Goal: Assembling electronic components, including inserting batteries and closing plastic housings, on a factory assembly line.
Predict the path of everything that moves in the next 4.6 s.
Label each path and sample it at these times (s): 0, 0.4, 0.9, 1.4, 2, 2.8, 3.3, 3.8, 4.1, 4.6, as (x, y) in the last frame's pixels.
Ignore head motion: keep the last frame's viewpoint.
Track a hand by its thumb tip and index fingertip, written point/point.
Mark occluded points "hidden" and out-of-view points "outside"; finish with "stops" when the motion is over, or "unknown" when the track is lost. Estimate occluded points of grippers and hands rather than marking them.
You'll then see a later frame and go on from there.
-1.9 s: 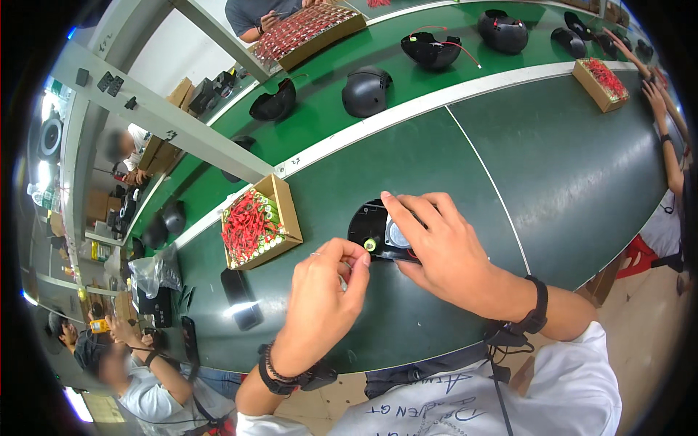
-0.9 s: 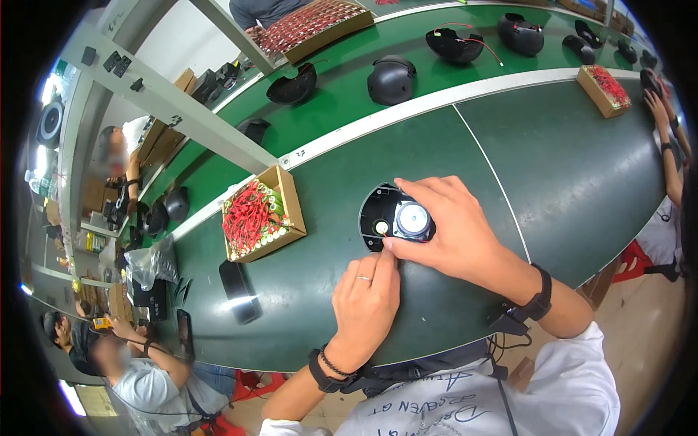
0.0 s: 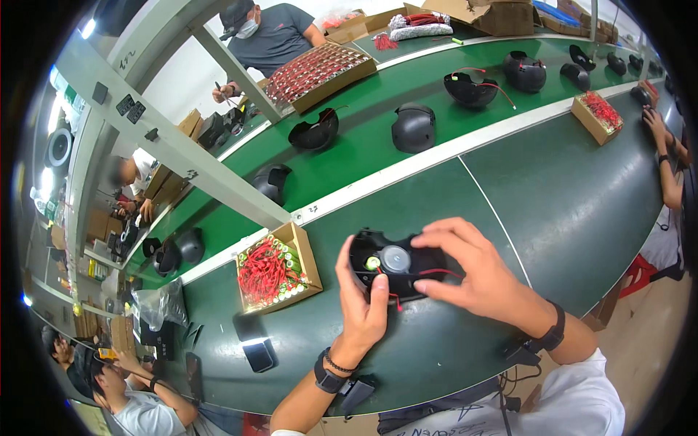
black housing half with speaker: (397, 265) (387, 263) (382, 262) (357, 260) (387, 264) (394, 261) (392, 265) (386, 263) (386, 258) (377, 264)
black domed housing cover: (413, 128) (413, 128) (413, 128) (413, 128) (421, 122) (430, 231) (431, 246) (424, 246) (424, 239) (420, 255)
green battery with red lead: (373, 264) (373, 276) (369, 280) (327, 240) hidden hidden hidden hidden hidden hidden
left hand: (386, 278)/(355, 236) (387, 282)/(330, 247) (389, 283)/(317, 258) (318, 252)/(333, 239) (392, 248)/(386, 228) unknown
right hand: (423, 287)/(422, 240) (426, 273)/(423, 262) (411, 278)/(414, 279) (400, 328)/(394, 320) (424, 170)/(428, 121) (436, 318)/(414, 220) (433, 326)/(417, 228) (419, 331)/(432, 223) (414, 328)/(436, 220) (409, 327)/(426, 221)

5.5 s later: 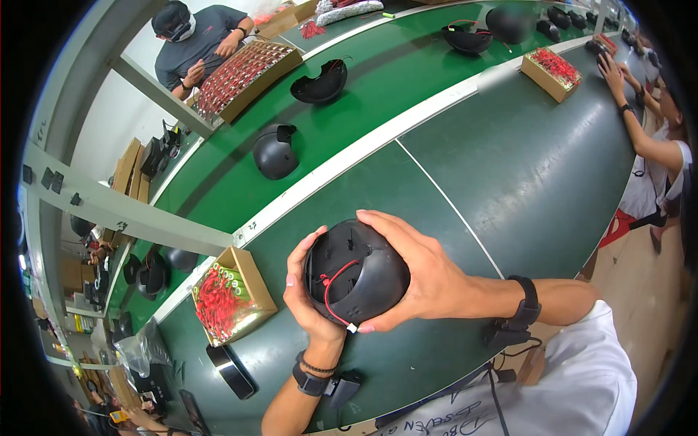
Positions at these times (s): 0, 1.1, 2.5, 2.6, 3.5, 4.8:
black housing half with speaker: (333, 272) (367, 64) (432, 58) stops
black domed housing cover: (380, 279) (394, 66) (415, 63) stops
black housing half with speaker: (320, 84) (320, 84) (360, 282) (358, 276) (367, 294) (351, 295)
green battery with red lead: hidden hidden hidden hidden (407, 356) (346, 314)
left hand: (285, 271)/(317, 229) (316, 258)/(322, 227) (365, 319)/(300, 274) (361, 314)/(295, 272) (384, 319)/(324, 268) (376, 320)/(314, 268)
right hand: (368, 327)/(365, 209) (377, 85)/(415, 30) (258, 263)/(247, 252) (264, 257)/(250, 245) (355, 303)/(339, 289) (349, 327)/(341, 306)

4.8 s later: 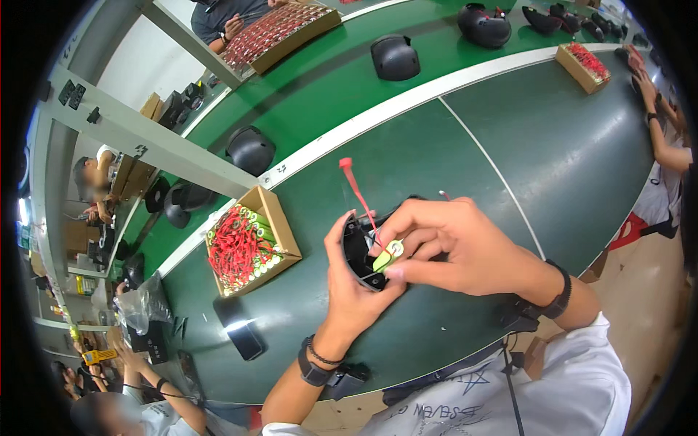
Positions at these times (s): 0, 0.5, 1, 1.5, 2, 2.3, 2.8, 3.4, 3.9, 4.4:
black housing half with speaker: (380, 249) (386, 251) (382, 242) (369, 242) (360, 250) (358, 255) (359, 256) (361, 251) (357, 247) (370, 239)
green battery with red lead: (387, 256) (374, 264) (363, 264) (354, 269) (345, 273) (345, 279) (347, 278) (345, 270) (341, 261) (358, 247)
left hand: (408, 274)/(349, 211) (412, 283)/(353, 212) (372, 258)/(353, 204) (359, 286)/(358, 244) (314, 283)/(316, 280) (336, 293)/(330, 289) (355, 296)/(353, 299) (359, 296)/(356, 289) (356, 315)/(329, 294) (378, 256)/(329, 198)
right hand: (393, 268)/(386, 245) (398, 292)/(381, 272) (404, 271)/(380, 205) (397, 275)/(380, 208) (399, 266)/(376, 216) (396, 267)/(377, 219) (397, 279)/(380, 220) (371, 291)/(369, 218) (361, 278)/(366, 218) (379, 265)/(378, 188)

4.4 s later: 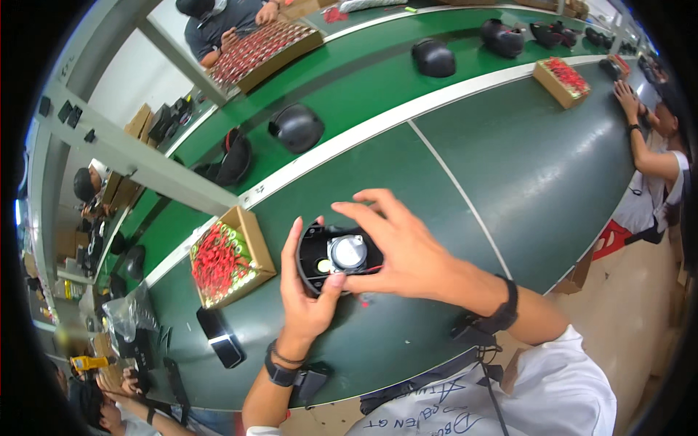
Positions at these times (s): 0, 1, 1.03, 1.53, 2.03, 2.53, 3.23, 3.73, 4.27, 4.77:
black housing half with speaker: (340, 257) (293, 256) (291, 258) (255, 276) (276, 280) (296, 237) (299, 223) (304, 228) (271, 224) (351, 62)
black domed housing cover: (296, 128) (296, 128) (296, 128) (296, 128) (296, 128) (342, 130) (344, 224) (348, 225) (328, 216) (380, 59)
green battery with red lead: (325, 266) (314, 288) (312, 287) (258, 248) (292, 237) hidden hidden hidden hidden hidden
left hand: (341, 274)/(297, 220) (345, 283)/(254, 257) (344, 282)/(253, 258) (253, 259)/(263, 239) (293, 237)/(291, 231) (328, 232)/(324, 207) (329, 236)/(333, 201) (297, 209)/(342, 202) (283, 220)/(312, 195) (337, 127)/(266, 116)
right hand: (344, 283)/(341, 211) (358, 263)/(364, 263) (356, 262)/(362, 263) (340, 313)/(334, 304) (337, 174)/(341, 152) (350, 135)/(339, 86) (375, 285)/(351, 198) (375, 281)/(355, 198) (353, 289)/(360, 173) (368, 88)/(409, 38)

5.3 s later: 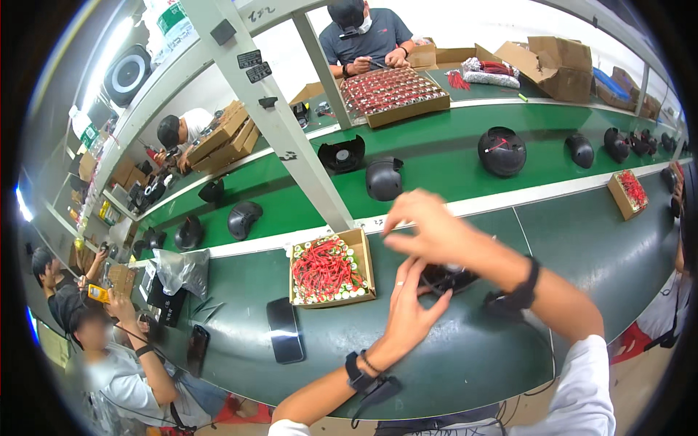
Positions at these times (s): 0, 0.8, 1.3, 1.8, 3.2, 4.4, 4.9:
black housing half with speaker: (449, 275) (449, 290) (451, 291) (451, 283) (449, 284) (510, 158) (510, 158)
green battery with red lead: hidden (348, 280) (401, 242) (456, 198) (431, 287) (502, 142) (502, 142)
black housing half with speaker: (341, 155) (341, 155) (341, 155) (341, 155) (341, 155) (389, 170) (429, 365)
left hand: (450, 293)/(427, 253) (435, 312)/(415, 270) (437, 315)/(429, 276) (439, 311)/(414, 259) (444, 313)/(414, 257) (439, 310)/(395, 259) (434, 392)/(403, 327)
right hand: (392, 242)/(390, 230) (352, 281)/(349, 260) (346, 261)/(355, 242) (453, 208)/(452, 196) (458, 308)/(444, 264) (387, 198)/(396, 187) (421, 277)/(413, 270)

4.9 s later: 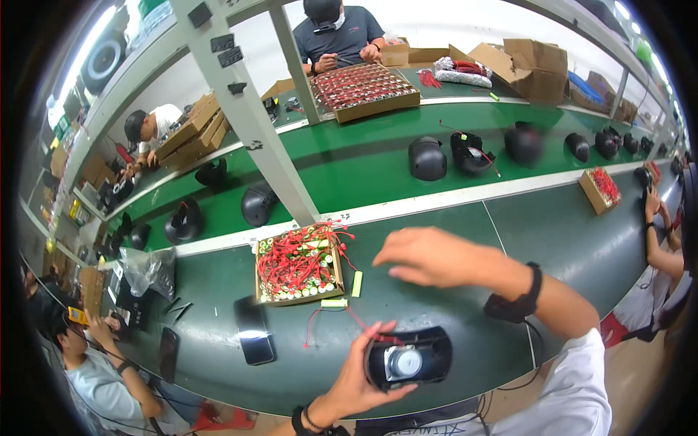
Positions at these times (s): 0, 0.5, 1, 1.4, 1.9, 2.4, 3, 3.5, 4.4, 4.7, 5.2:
black housing half with speaker: (408, 359) (422, 345) (440, 291) (437, 279) (403, 253) (437, 278) (431, 276) (424, 278) (426, 285) (420, 300) (430, 299)
green battery with red lead: (357, 283) (411, 262) (470, 235) (470, 253) (471, 257) (438, 287) (425, 297) (414, 299) (408, 302) (408, 300) hidden
left hand: (413, 388)/(376, 322) (400, 374)/(362, 313) (415, 324)/(379, 258) (420, 316)/(383, 259) (412, 302)/(351, 249) (434, 317)/(401, 255) (425, 319)/(403, 260) (426, 318)/(401, 260) (412, 305)/(408, 260) (405, 305)/(386, 252) (388, 317)/(395, 300)
right hand: (393, 270)/(384, 263) (404, 267)/(393, 239) (464, 244)/(463, 228) (468, 257)/(469, 234) (472, 262)/(476, 239) (440, 294)/(444, 274) (423, 307)/(433, 300) (425, 319)/(420, 302) (433, 316)/(424, 266) (435, 313)/(428, 263) (431, 313)/(429, 262)

